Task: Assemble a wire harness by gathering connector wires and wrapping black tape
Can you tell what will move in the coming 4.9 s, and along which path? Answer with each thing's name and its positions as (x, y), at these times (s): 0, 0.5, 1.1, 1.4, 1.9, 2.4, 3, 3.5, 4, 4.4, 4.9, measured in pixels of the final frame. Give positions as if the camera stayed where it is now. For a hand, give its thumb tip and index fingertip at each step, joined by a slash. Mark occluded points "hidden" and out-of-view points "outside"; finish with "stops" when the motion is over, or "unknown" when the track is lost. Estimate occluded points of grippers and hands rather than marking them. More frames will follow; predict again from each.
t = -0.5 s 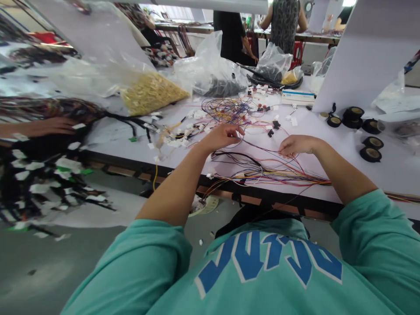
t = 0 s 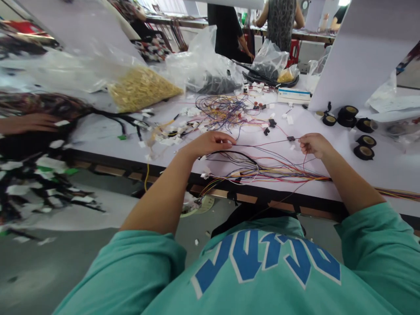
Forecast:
multicolored wire harness with connectors: (269, 168) (273, 167) (265, 168) (263, 168) (262, 168) (262, 174) (261, 174) (262, 178) (268, 176) (267, 182) (275, 181)
left hand: (232, 146)/(234, 145) (230, 144)/(230, 145) (198, 125)/(201, 126) (191, 120)/(191, 123) (173, 140)/(169, 145) (180, 122)/(183, 122) (196, 163)/(200, 159) (192, 178)/(194, 173) unknown
right hand: (298, 143)/(300, 141) (347, 138)/(354, 145) (337, 156)/(340, 153) (336, 156)/(339, 154) (339, 154)/(343, 153) (345, 149)/(347, 149) (339, 148)/(343, 151) (339, 148)/(341, 150) (342, 147)/(339, 149) (341, 147)/(337, 148) (362, 140)/(356, 150)

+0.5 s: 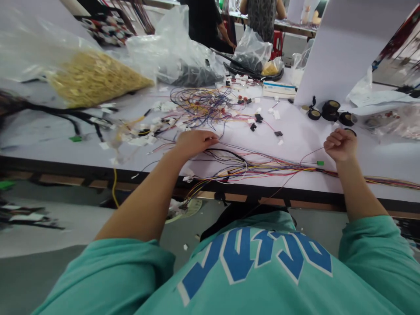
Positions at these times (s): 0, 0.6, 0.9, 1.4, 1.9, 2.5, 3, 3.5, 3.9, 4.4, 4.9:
multicolored wire harness with connectors: (262, 164) (254, 165) (252, 164) (251, 165) (252, 171) (251, 171) (252, 175) (257, 173) (257, 178) (265, 178) (273, 175)
left hand: (216, 141)/(215, 142) (177, 121)/(180, 122) (167, 115)/(168, 119) (147, 139)/(143, 145) (154, 118)/(157, 118) (177, 164)/(182, 159) (173, 180)/(176, 175) unknown
right hand: (332, 132)/(339, 138) (323, 149)/(326, 147) (322, 150)/(325, 147) (325, 148)/(328, 146) (330, 143)/(332, 143) (325, 142)/(328, 145) (325, 141)/(327, 144) (328, 141)/(324, 143) (326, 141)/(323, 141) (345, 133)/(340, 143) (351, 132)/(347, 140)

